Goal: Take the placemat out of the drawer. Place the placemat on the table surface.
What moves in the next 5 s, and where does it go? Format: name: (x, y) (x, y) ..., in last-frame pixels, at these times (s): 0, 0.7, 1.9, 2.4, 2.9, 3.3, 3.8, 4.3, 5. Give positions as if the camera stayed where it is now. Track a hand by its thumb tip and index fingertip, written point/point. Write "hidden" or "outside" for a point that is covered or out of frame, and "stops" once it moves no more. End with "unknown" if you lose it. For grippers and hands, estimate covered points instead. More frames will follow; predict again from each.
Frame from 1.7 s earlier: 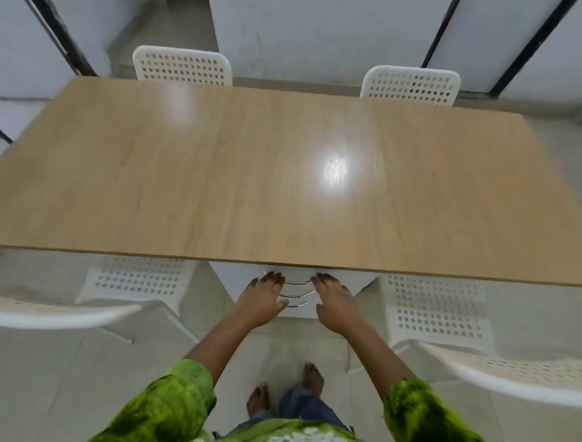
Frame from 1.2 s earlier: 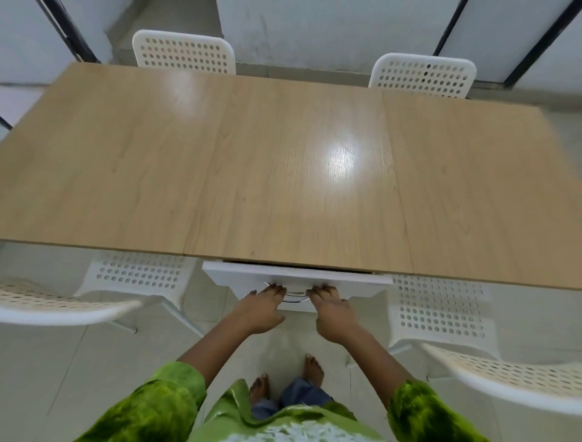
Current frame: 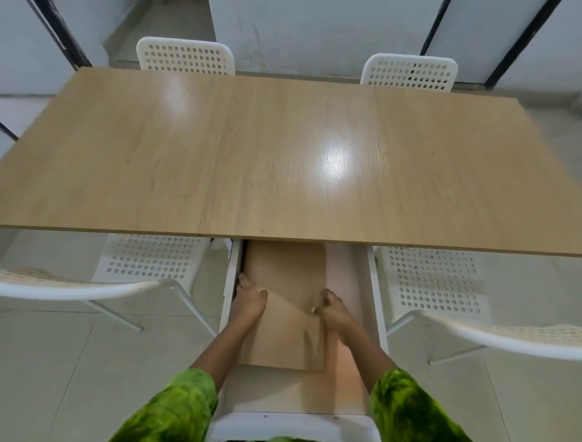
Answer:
stack of tan placemats: (284, 305) (295, 304) (331, 229) (310, 184) (303, 162) (295, 176) (301, 169) stops
left hand: (263, 290)/(240, 272) (274, 290)/(270, 294) (356, 194)/(370, 219) (266, 148)/(282, 152) (246, 188)/(251, 184) (256, 197)/(254, 188) (251, 200)/(250, 194) (261, 205)/(264, 200) (245, 191)/(252, 201)
right hand: (311, 311)/(319, 292) (326, 300)/(319, 309) (375, 194)/(348, 203) (339, 153)/(323, 145) (357, 80)/(348, 81) (357, 92)/(352, 78) (320, 193)/(322, 183) (298, 194)/(301, 183) (275, 204)/(282, 205)

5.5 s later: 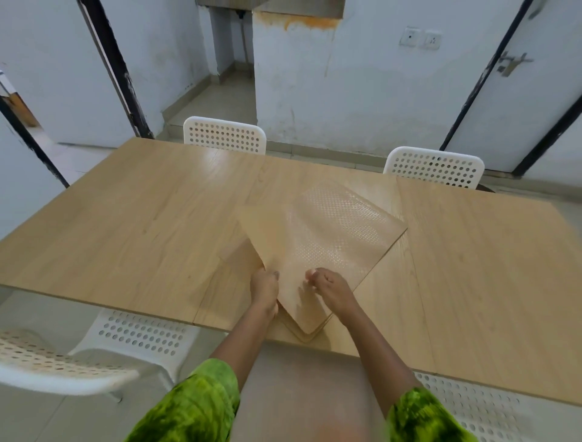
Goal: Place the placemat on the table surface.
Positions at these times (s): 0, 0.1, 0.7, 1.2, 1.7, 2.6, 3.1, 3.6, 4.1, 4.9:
tan placemat: (318, 246) (334, 244) (359, 293) (498, 364) outside (531, 325) (526, 327) (523, 325) stops
left hand: (279, 277)/(284, 269) (293, 277)/(298, 272) (249, 318)/(261, 296) (373, 330)/(389, 315) (511, 330)/(534, 310) (455, 303)/(436, 285) (449, 307)/(433, 301) (462, 298)/(442, 281) (522, 283)/(499, 264) (534, 314)/(512, 284)
right hand: (311, 271)/(310, 288) (359, 269)/(348, 268) (479, 321)/(484, 322) outside outside outside outside outside (516, 284)/(507, 266) outside/(580, 298)

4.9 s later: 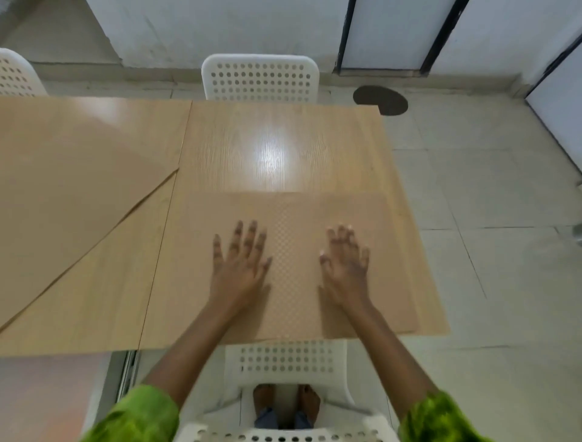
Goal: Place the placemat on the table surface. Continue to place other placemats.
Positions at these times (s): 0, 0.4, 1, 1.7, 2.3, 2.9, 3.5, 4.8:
left hand: (266, 257)/(259, 225) (287, 300)/(280, 272) (222, 285)/(210, 254) (110, 357)/(118, 330) outside outside outside outside
right hand: (324, 249)/(333, 225) (298, 292)/(302, 262) (375, 284)/(382, 258) (238, 327)/(229, 317) outside outside outside outside

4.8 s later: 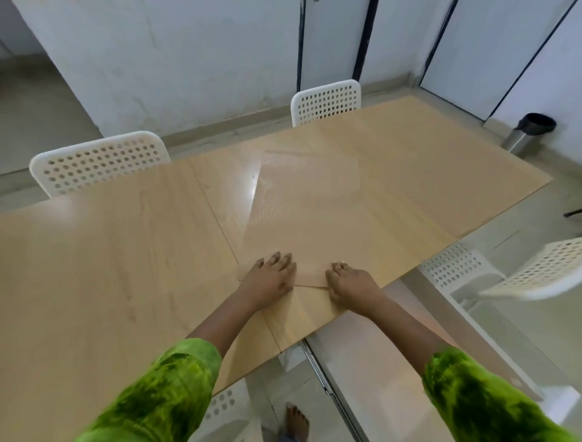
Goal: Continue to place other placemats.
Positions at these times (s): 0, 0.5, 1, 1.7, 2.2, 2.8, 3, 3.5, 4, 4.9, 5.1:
tan placemat: (306, 219) (309, 206) (294, 221) (119, 327) (120, 351) (111, 363) (113, 363) (110, 359) stops
left hand: (290, 284)/(293, 257) (291, 249)/(285, 244) (253, 244)/(250, 221) outside outside outside outside (86, 322)/(91, 294) (21, 336)/(5, 314) (52, 409)/(39, 377) (16, 424)/(8, 392)
right hand: (333, 280)/(332, 265) (338, 257)/(342, 259) (298, 241)/(293, 236) (246, 266)/(247, 269) (230, 309)/(239, 287) (231, 315)/(244, 298) (190, 305)/(203, 283) (101, 309)/(107, 284) (181, 262)/(195, 239) (165, 355)/(177, 316) (194, 338)/(207, 300)

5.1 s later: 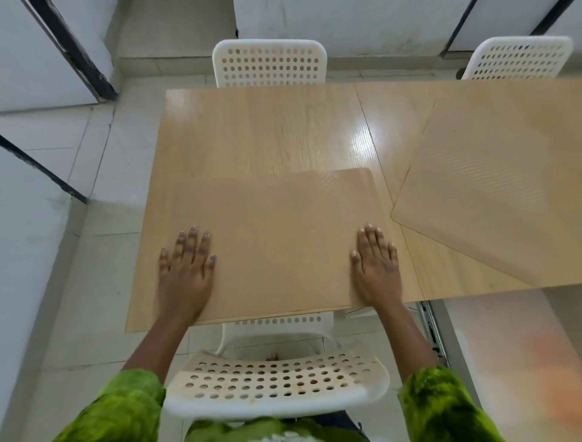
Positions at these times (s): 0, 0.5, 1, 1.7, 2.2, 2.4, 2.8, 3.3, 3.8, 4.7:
tan placemat: hidden hidden hidden (496, 184) (513, 172) (519, 163) (506, 176) (381, 191) (291, 268) (12, 272)
left hand: (211, 258)/(202, 233) (212, 254)/(201, 230) (416, 224)/(402, 199) (460, 244)/(463, 221) (488, 216)/(480, 207) (525, 191)/(459, 174) (461, 187)/(463, 174) (320, 185)/(332, 160) (152, 253)/(178, 221) outside
right hand: (357, 254)/(365, 226) (358, 249)/(367, 225) (475, 244)/(471, 223) (483, 293)/(497, 279) (512, 234)/(494, 226) (543, 214)/(527, 201) (534, 189)/(511, 197) (486, 175)/(515, 166) (441, 246)/(441, 245) (179, 231)/(171, 232)

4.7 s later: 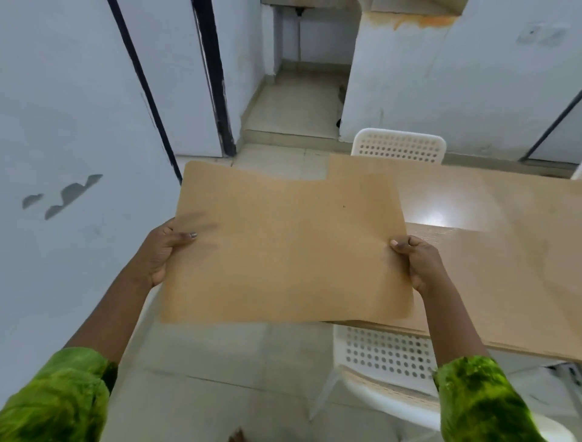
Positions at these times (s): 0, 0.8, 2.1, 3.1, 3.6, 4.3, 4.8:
tan placemat: (289, 246) (270, 150) (378, 113) (411, 135) (411, 157) (410, 181) (410, 185)
left hand: (197, 235)/(203, 219) (216, 132)/(220, 124) (364, 86)/(371, 84) (451, 115)/(458, 116) (480, 156)/(479, 153) (477, 185)/(488, 197) (478, 191)/(489, 203)
right hand: (389, 245)/(389, 243) (339, 161)/(337, 158) (411, 147)/(412, 143) (373, 158)/(375, 157) (356, 162)/(357, 162) (348, 172)/(346, 176) (347, 174)/(343, 180)

